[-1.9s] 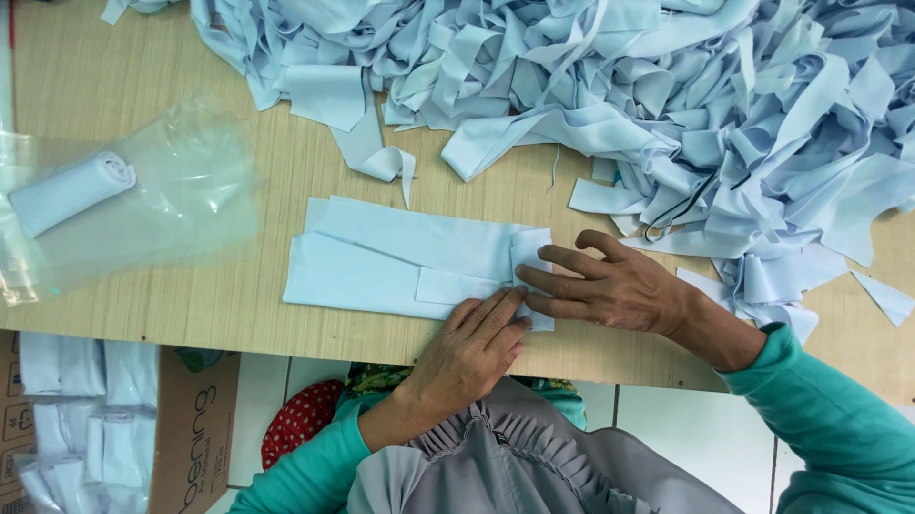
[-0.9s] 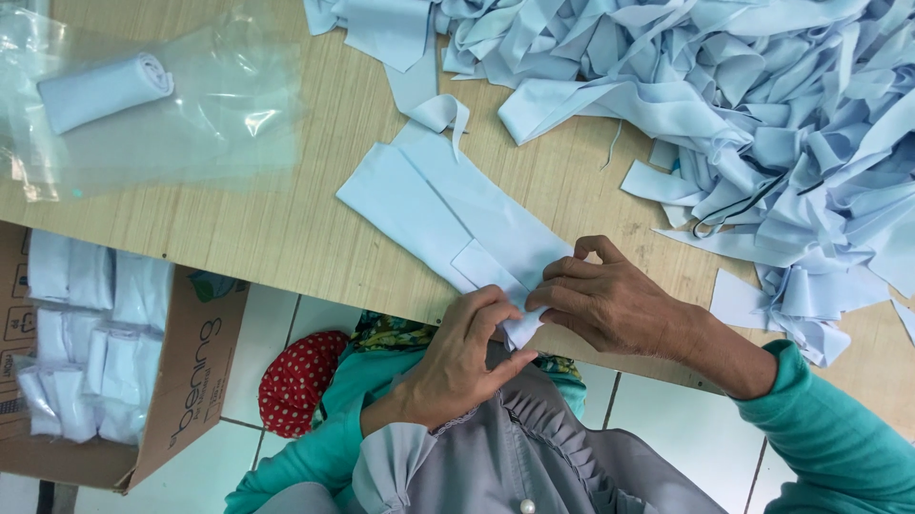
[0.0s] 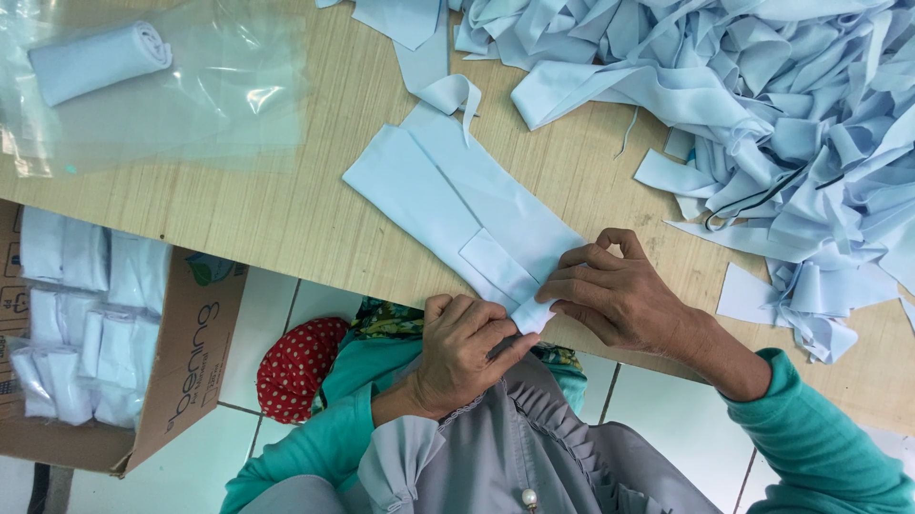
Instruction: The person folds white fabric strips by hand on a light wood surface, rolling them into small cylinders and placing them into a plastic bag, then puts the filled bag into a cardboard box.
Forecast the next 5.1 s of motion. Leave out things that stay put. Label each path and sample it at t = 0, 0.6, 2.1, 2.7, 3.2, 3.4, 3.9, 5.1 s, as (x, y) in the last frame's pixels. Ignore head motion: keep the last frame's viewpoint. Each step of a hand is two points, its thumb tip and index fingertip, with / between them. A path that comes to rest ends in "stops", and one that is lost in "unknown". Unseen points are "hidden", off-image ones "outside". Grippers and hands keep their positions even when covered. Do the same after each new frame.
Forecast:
left hand: (538, 335)/(512, 333) (538, 340)/(533, 316) (517, 339)/(515, 315) (492, 321)/(495, 309) (484, 305)/(491, 292) (485, 310)/(499, 298) (498, 324)/(487, 287) (449, 186)/(465, 171)
right hand: (551, 305)/(542, 297) (532, 292)/(526, 290) (536, 317)/(520, 304) (519, 294)/(507, 286) (508, 285)/(511, 275) (510, 283)/(517, 275) (523, 300)/(519, 276) (503, 258)/(505, 247)

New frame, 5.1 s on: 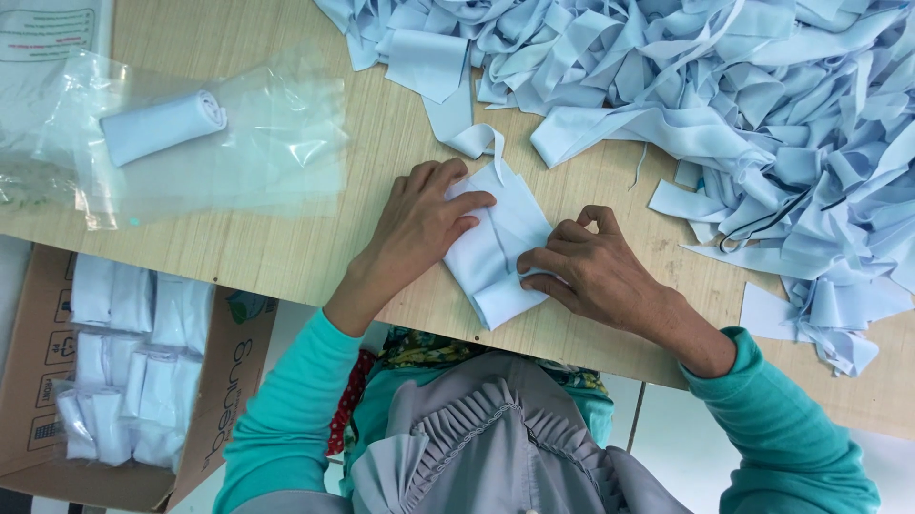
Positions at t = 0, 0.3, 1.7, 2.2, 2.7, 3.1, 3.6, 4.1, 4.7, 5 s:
white fabric strip bundle: (497, 250) (493, 250) (468, 238) (467, 229) (465, 229) (452, 232) (452, 226) (449, 215) (449, 206) (456, 204)
left hand: (472, 216)/(486, 202) (477, 204)/(473, 201) (469, 189)/(474, 197) (467, 188)/(475, 194) (469, 189)/(475, 187) (469, 189)/(476, 177) (467, 191)/(473, 174) (444, 235)/(436, 200) (417, 232)/(400, 209) (415, 234)/(427, 220)
right hand: (526, 281)/(527, 270) (523, 280)/(520, 273) (479, 269)/(475, 261) (468, 273)/(475, 262) (479, 261)/(469, 239) (456, 235)/(447, 226) (454, 253)/(451, 230) (457, 242)/(451, 224) (445, 211)/(448, 192) (448, 203)/(447, 186)

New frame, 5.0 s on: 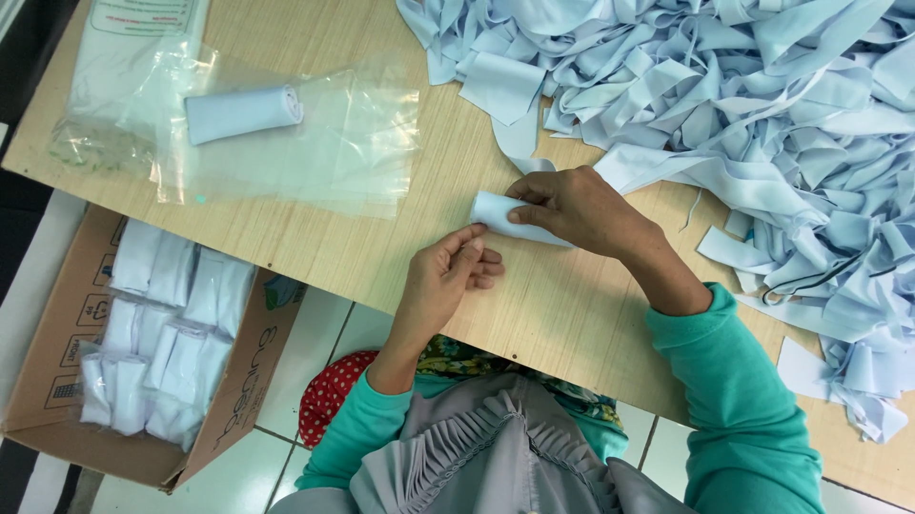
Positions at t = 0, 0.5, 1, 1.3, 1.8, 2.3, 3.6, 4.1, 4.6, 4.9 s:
white fabric strip bundle: (518, 220) (531, 210) (540, 193) (537, 196) (527, 203) (523, 211) (505, 216) (504, 217) (523, 189) (531, 178)
white fabric roll: (243, 113) (243, 113) (243, 113) (243, 113) (243, 113) (243, 113) (243, 113) (243, 113) (243, 113) (285, 124)
clear plastic bag: (296, 114) (296, 114) (296, 114) (296, 114) (296, 114) (296, 114) (296, 114) (296, 114) (301, 125) (336, 142)
left hand: (475, 243)/(484, 231) (526, 192)/(504, 169) (552, 184)/(539, 142) (554, 191)/(545, 143) (551, 205)/(546, 157) (546, 223)/(545, 158) (529, 238)/(524, 155) (531, 224)/(532, 153) (413, 141)/(381, 110) (434, 194)/(416, 171)
right hand: (511, 217)/(510, 202) (529, 187)/(526, 163) (547, 171)/(546, 143) (549, 157)/(554, 154) (547, 171)/(550, 164) (540, 192)/(546, 131) (523, 196)/(528, 192) (515, 204)/(518, 197) (547, 165)/(547, 165) (566, 157)/(564, 160)

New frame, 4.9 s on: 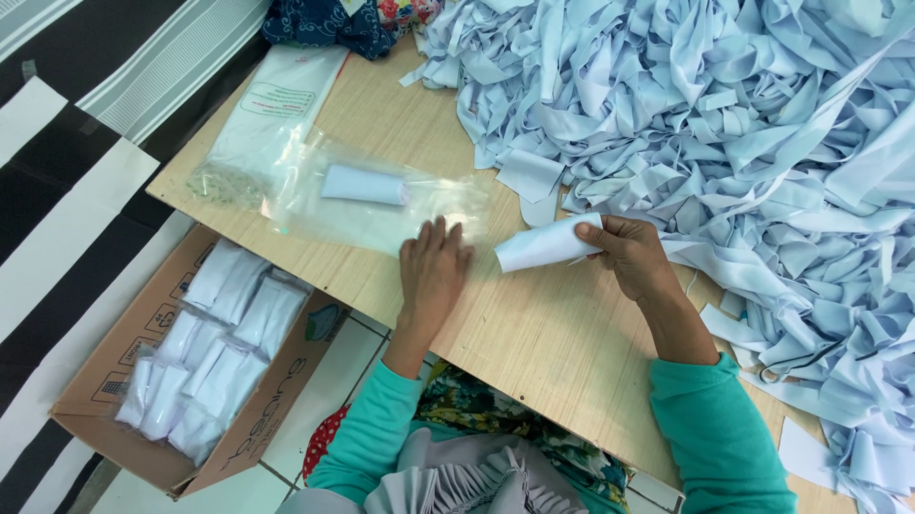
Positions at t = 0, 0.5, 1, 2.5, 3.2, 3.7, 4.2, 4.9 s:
white fabric strip bundle: (549, 243) (628, 275) (601, 302) (475, 267) (485, 281) (472, 273) (452, 260) (418, 240)
white fabric roll: (363, 186) (442, 216) (439, 216) (445, 223) (461, 227) (458, 224) (448, 215) (444, 210)
clear plastic bag: (397, 204) (470, 243) (466, 245) (489, 256) (497, 264) (493, 263) (479, 251) (468, 248)
left hand: (469, 247)/(457, 229) (530, 293)/(525, 288) (525, 278)/(522, 278) (548, 295)/(548, 288) (480, 294)/(478, 258) (477, 296)/(473, 244) (485, 296)/(481, 238) (485, 294)/(480, 236)
right hand: (578, 227)/(577, 231) (663, 261)/(657, 258) (636, 292)/(638, 286) (514, 278)/(514, 274) (511, 290)/(512, 272) (509, 278)/(510, 273) (493, 271)/(492, 266) (484, 269)/(484, 254)

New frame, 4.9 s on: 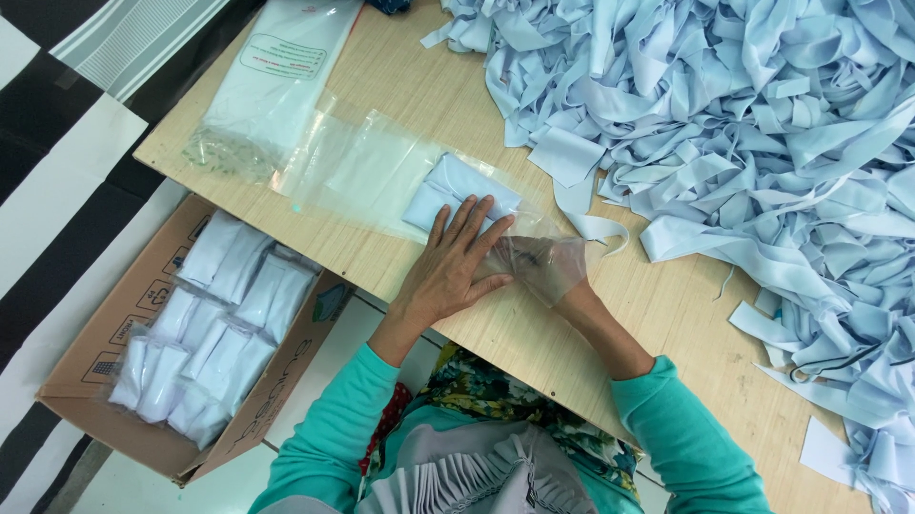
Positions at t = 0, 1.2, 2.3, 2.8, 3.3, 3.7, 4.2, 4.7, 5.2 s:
white fabric strip bundle: (440, 218) (467, 233) (586, 239) (589, 264) (586, 264) (582, 260) (578, 261) (584, 263) (584, 266)
white fabric roll: (475, 187) (466, 196) (630, 253) (630, 276) (627, 274) (623, 273) (619, 272) (625, 275) (624, 281)
clear plastic bag: (495, 228) (501, 214) (593, 290) (597, 313) (598, 309) (597, 307) (592, 306) (597, 314) (589, 321)
left hand: (516, 282)/(513, 218) (516, 210)/(514, 183) (571, 283)/(572, 279) (569, 320)/(550, 314) (573, 335)/(557, 327) (566, 333)/(564, 331) (557, 338)/(570, 326) (556, 334)/(576, 334) (552, 339)/(554, 332)
right hand: (510, 252)/(508, 235) (530, 308)/(512, 301) (626, 302)/(604, 286) (627, 340)/(611, 324) (628, 354)/(603, 342) (625, 365)/(602, 353) (583, 422)/(592, 381) (583, 427)/(576, 412) (626, 375)/(610, 341)

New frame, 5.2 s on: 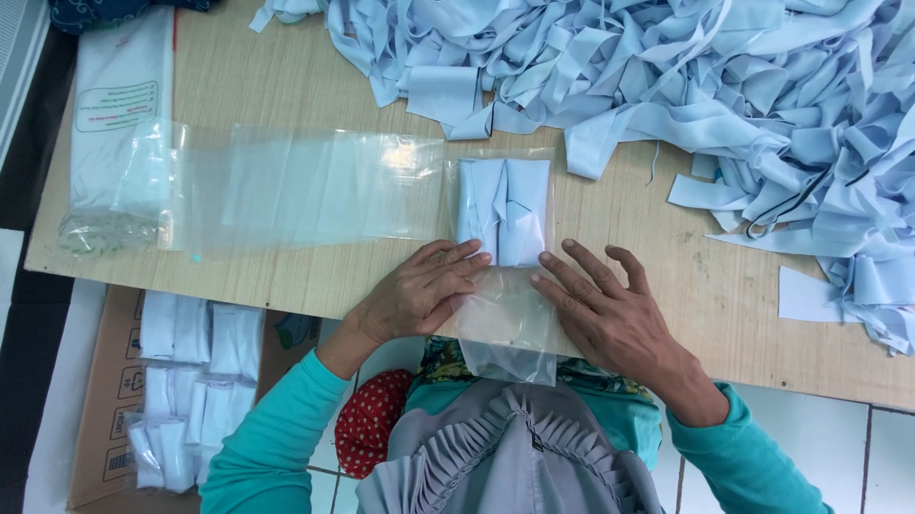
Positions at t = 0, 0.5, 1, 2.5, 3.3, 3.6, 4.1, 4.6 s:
white fabric strip bundle: (479, 211) (478, 218) (481, 225) (474, 245) (474, 237) (474, 238) (478, 169) (476, 153)
white fabric roll: (525, 211) (522, 217) (527, 226) (517, 242) (521, 236) (521, 237) (536, 166) (523, 151)
clear plastic bag: (505, 266) (503, 264) (504, 229) (496, 245) (497, 239) (496, 241) (507, 167) (499, 153)
left hand: (473, 298)/(476, 289) (471, 302)/(471, 296) (450, 257)/(462, 261) (472, 269)/(489, 250) (482, 298)/(522, 248) (475, 293)/(508, 240) (474, 166)/(468, 121) (463, 98)/(458, 97)
right hand: (560, 305)/(526, 280) (561, 295)/(526, 289) (552, 241)/(548, 274) (544, 224)/(557, 255) (548, 225)/(560, 244) (502, 312)/(502, 256) (528, 178)/(539, 120) (524, 107)/(534, 82)

